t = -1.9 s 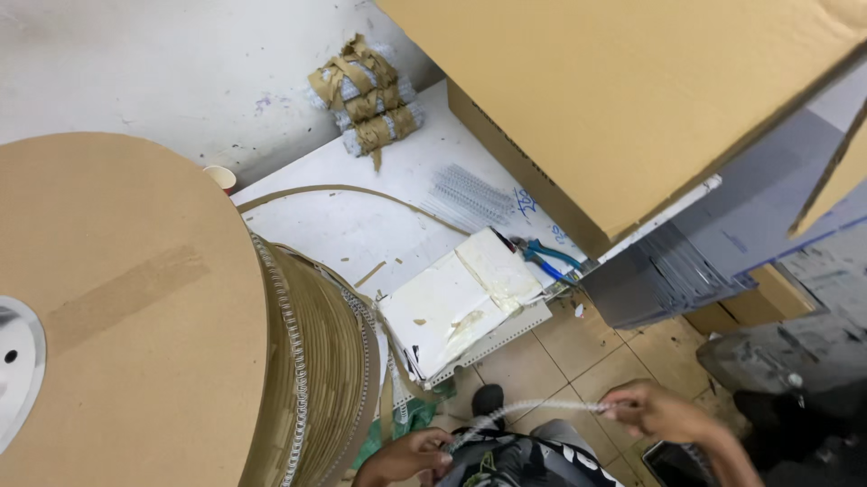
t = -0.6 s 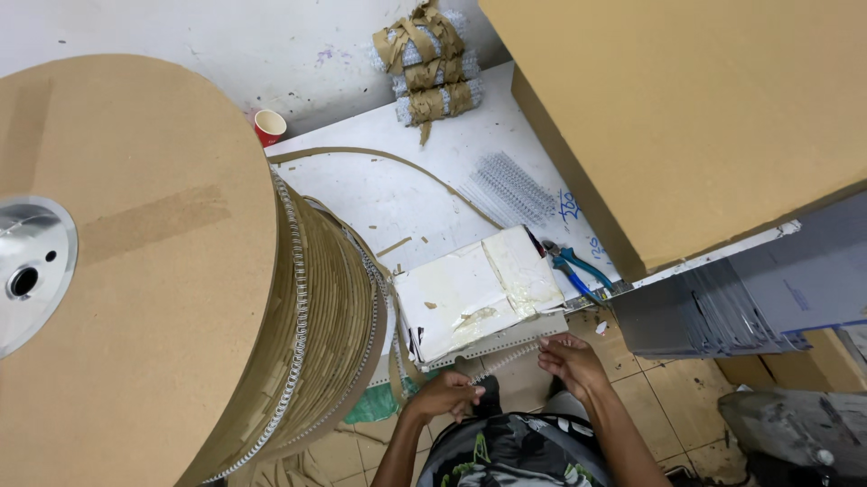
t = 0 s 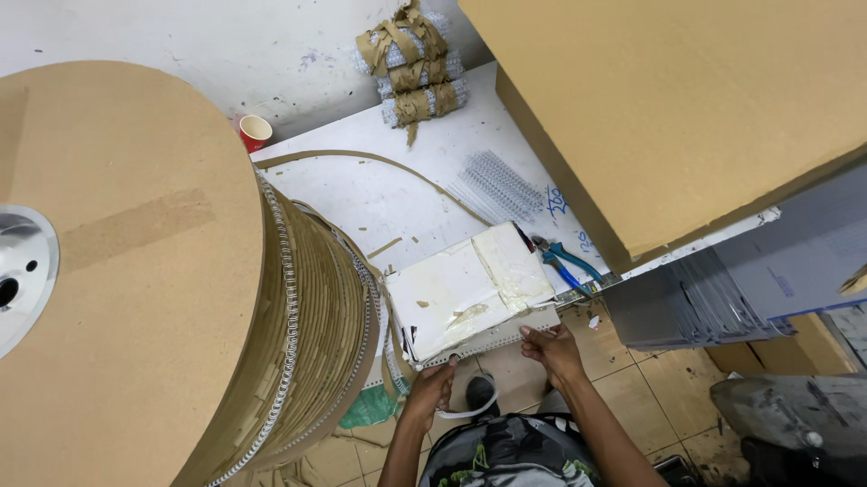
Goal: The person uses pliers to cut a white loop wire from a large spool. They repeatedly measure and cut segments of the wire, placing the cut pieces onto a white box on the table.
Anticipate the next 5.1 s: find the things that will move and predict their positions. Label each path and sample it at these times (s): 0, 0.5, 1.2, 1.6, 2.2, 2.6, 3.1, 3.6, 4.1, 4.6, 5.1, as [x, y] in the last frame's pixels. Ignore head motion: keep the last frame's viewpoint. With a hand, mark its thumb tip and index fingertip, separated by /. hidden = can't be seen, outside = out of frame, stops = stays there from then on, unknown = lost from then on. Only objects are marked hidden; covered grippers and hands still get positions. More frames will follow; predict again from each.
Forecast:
blue-handled cutting pliers: [555, 257] [555, 260] [507, 381] [479, 373] [500, 374] [554, 340] [569, 349] [516, 358] [553, 337] [557, 336] [531, 354]
long white loop wire strand: [481, 348] [477, 349] [461, 361] [459, 367] [469, 402] [475, 402] [460, 409] [489, 372] [489, 360] [486, 348] [473, 353]
short white loop wire piece: hidden hidden hidden hidden [508, 338] [503, 342] [509, 354] [443, 267] stops
left hand: [456, 360]/[447, 382] [456, 356]/[446, 378] [459, 362]/[458, 368] [459, 361]/[455, 366] [464, 352]/[465, 358] [465, 351]/[462, 362] [469, 368]/[471, 369] [479, 344]/[495, 354] [481, 396]/[475, 406] [457, 361]/[454, 380] [456, 356]/[447, 378]
right hand: [522, 328]/[549, 330] [563, 282]/[585, 267] [497, 398]/[494, 397] [481, 389]/[474, 370] [479, 386]/[483, 357] [535, 322]/[533, 334] [548, 338]/[549, 343] [494, 379]/[491, 372] [529, 329]/[540, 336] [534, 329]/[548, 335] [511, 355]/[523, 373]

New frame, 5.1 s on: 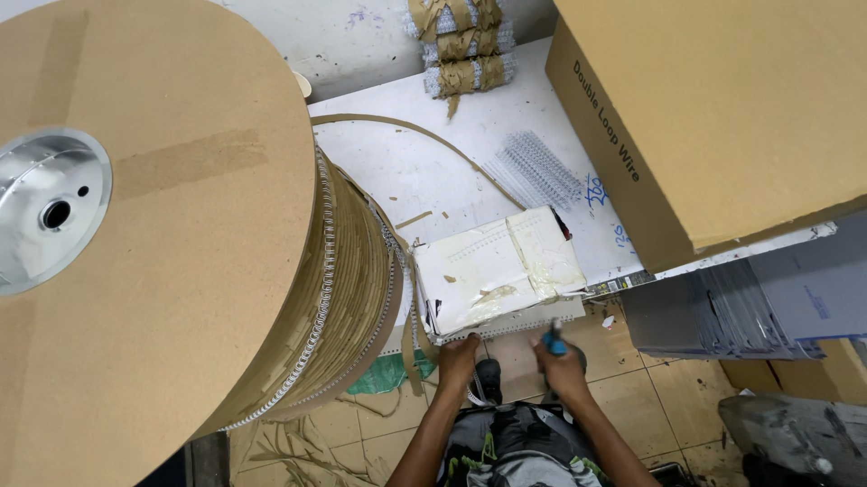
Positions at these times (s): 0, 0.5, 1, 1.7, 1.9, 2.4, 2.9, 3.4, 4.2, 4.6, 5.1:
blue-handled cutting pliers: [554, 342] [496, 351] [581, 332] [586, 328] [584, 329] [603, 290] [535, 349] [580, 330] [580, 330] [581, 333] [495, 355]
long white loop wire strand: [494, 334] [485, 344] [490, 384] [495, 382] [490, 384] [470, 357] [512, 367] [511, 341] [504, 330] [502, 332] [478, 350]
short white loop wire piece: hidden hidden [525, 330] [527, 328] [525, 327] [523, 296] [478, 254] stops
left hand: [477, 335]/[466, 355] [479, 340]/[481, 343] [488, 336]/[480, 343] [487, 331]/[480, 340] [486, 331]/[479, 339] [483, 302]/[468, 281] [515, 325]/[528, 356] [486, 364]/[483, 367] [468, 344]/[478, 343] [474, 338]/[462, 357] [477, 344]/[480, 347]
right hand: [533, 341]/[542, 360] [488, 357]/[496, 368] [565, 313]/[561, 323] [566, 312]/[567, 322] [567, 310]/[568, 322] [586, 275]/[576, 277] [512, 358]/[515, 369] [558, 318]/[571, 327] [556, 322]/[575, 325] [559, 321]/[573, 333] [491, 365]/[492, 358]

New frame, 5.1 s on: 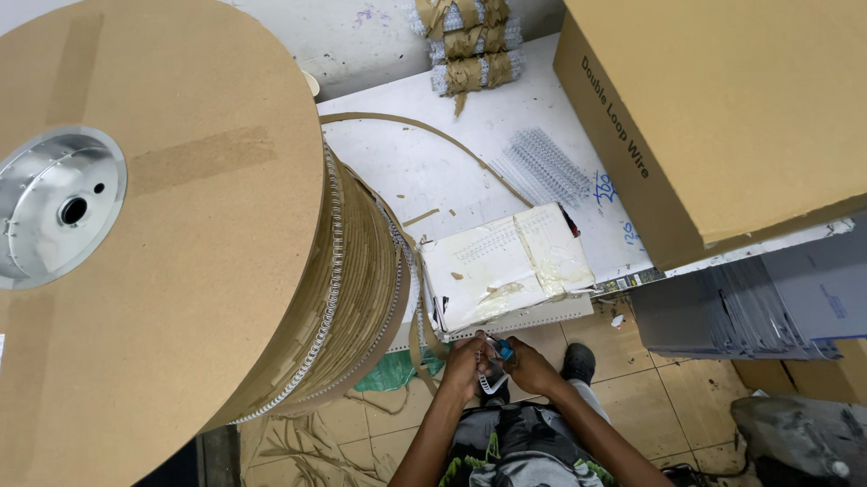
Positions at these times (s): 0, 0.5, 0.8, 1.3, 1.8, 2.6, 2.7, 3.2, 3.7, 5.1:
blue-handled cutting pliers: [503, 350] [505, 356] [584, 333] [584, 326] [612, 327] [566, 334] [582, 331] [589, 325] stops
long white loop wire strand: [485, 345] [489, 383] [497, 382] [500, 379] [487, 393] [532, 357] [538, 345] [523, 331] [512, 328] [494, 383]
short white loop wire piece: hidden [536, 322] [529, 327] [530, 326] [544, 334] [489, 252] stops
left hand: [484, 339]/[487, 343] [495, 325]/[494, 339] [494, 334]/[485, 341] [494, 329]/[485, 338] [504, 351]/[507, 345] [532, 342]/[542, 360] [535, 377]/[530, 390] [492, 350]/[492, 350] [481, 335]/[484, 352] [493, 329]/[498, 336]
right hand: [498, 360]/[499, 354] [488, 368]/[505, 374] [573, 313]/[562, 324] [567, 304]/[568, 316] [581, 317]/[590, 321] [541, 334]/[548, 331] [559, 323]/[569, 326] [568, 316]/[573, 317] [566, 315]/[574, 315] [570, 306]/[568, 316]

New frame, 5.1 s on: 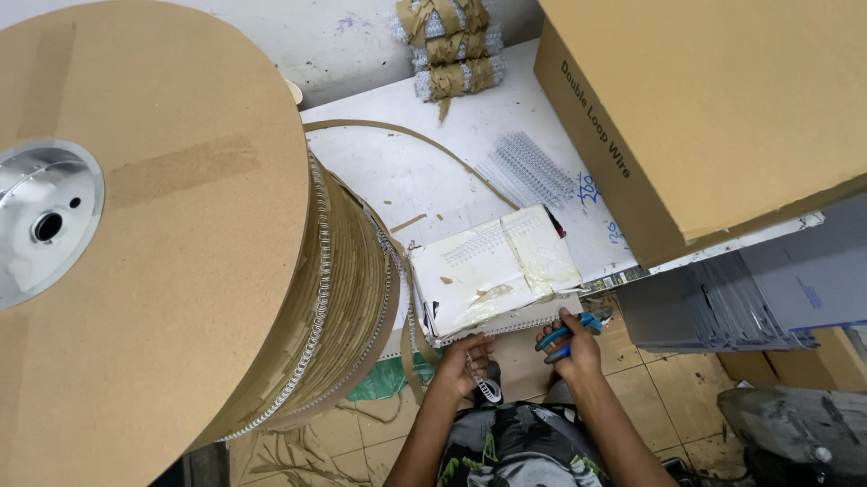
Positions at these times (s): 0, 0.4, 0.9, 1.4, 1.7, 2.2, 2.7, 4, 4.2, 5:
blue-handled cutting pliers: [578, 325] [578, 322] [605, 302] [569, 302] [537, 348] [581, 324] [582, 329] [499, 359] [550, 340] [577, 324]
long white loop wire strand: [488, 387] [491, 380] [483, 386] [486, 365] [516, 365] [514, 341] [507, 329] [489, 387] stops
short white loop wire piece: [522, 326] [523, 324] [532, 311] [481, 260] stops
left hand: [484, 332]/[490, 339] [484, 333]/[478, 339] [483, 324]/[488, 318] [492, 307]/[504, 303] [522, 326]/[536, 341] [489, 371]/[483, 387] [473, 337]/[478, 352] [485, 329]/[494, 339] [486, 332]/[492, 338] [485, 335]/[481, 337]
right hand: [560, 307]/[559, 317] [563, 302]/[561, 314] [580, 288]/[585, 296] [542, 298]/[535, 292] [511, 359]/[516, 374] [557, 314]/[573, 321] [559, 316]/[571, 323] [484, 372]/[499, 379] [526, 336]/[528, 347] [561, 305]/[560, 315]

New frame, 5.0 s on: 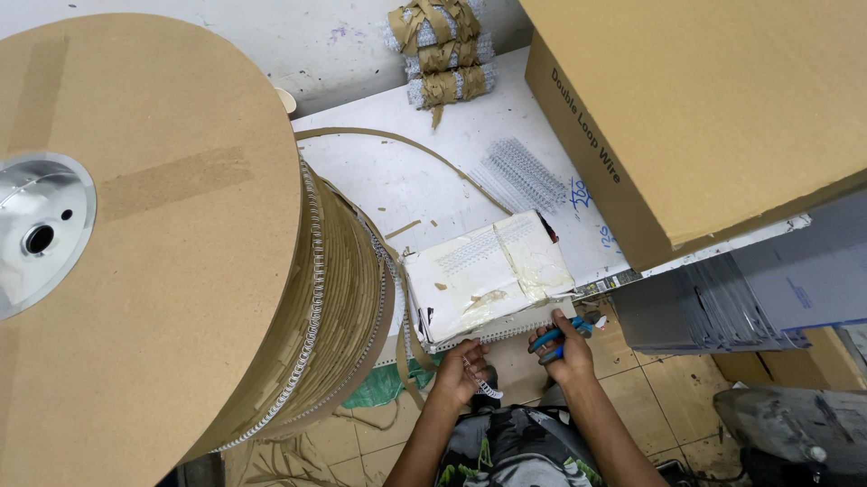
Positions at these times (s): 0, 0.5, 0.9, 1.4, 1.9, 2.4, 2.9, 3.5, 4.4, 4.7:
blue-handled cutting pliers: [570, 329] [588, 331] [558, 268] [552, 341] [572, 331] [572, 335] [537, 350] [538, 339] [572, 330] [576, 333]
long white loop wire strand: [489, 391] [477, 396] [476, 356] [520, 354] [505, 339] [505, 333] [496, 334] [492, 332] [505, 337] [511, 337]
short white loop wire piece: [518, 331] [525, 341] [485, 280] [477, 274] stops
left hand: [479, 340]/[475, 343] [487, 350]/[493, 350] [459, 302]/[453, 290] [524, 354]/[527, 372] [478, 358]/[474, 371] [469, 338]/[461, 367] [475, 336]/[465, 364] [473, 344]/[478, 357] [475, 347]/[470, 364] [477, 345]/[463, 368]
right hand: [554, 310]/[553, 319] [565, 324]/[574, 323] [533, 266]/[528, 263] [527, 338]/[533, 337] [549, 321]/[564, 325] [549, 324]/[562, 333] [518, 348]/[520, 353] [525, 338]/[528, 323] [549, 318]/[555, 321] [555, 326]/[568, 328]

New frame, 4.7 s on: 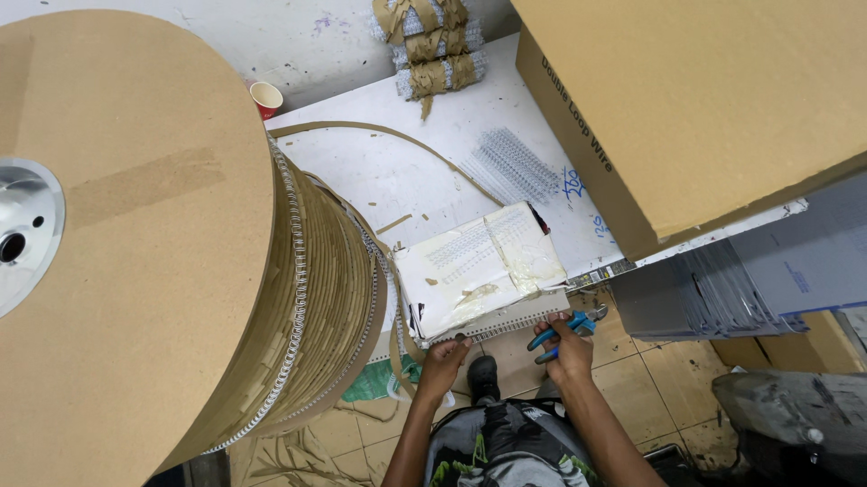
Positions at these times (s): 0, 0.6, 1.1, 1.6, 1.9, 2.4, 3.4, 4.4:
left hand: [470, 339]/[457, 363] [466, 338]/[457, 362] [472, 337]/[471, 360] [468, 351]/[461, 365] [466, 351]/[460, 365] [467, 346]/[458, 364] [471, 340]/[468, 361] [470, 339]/[473, 352]
right hand: [549, 318]/[561, 320] [548, 312]/[561, 319] [545, 315]/[556, 322] [543, 313]/[552, 321] [535, 314]/[541, 321] [544, 314]/[548, 316] stops

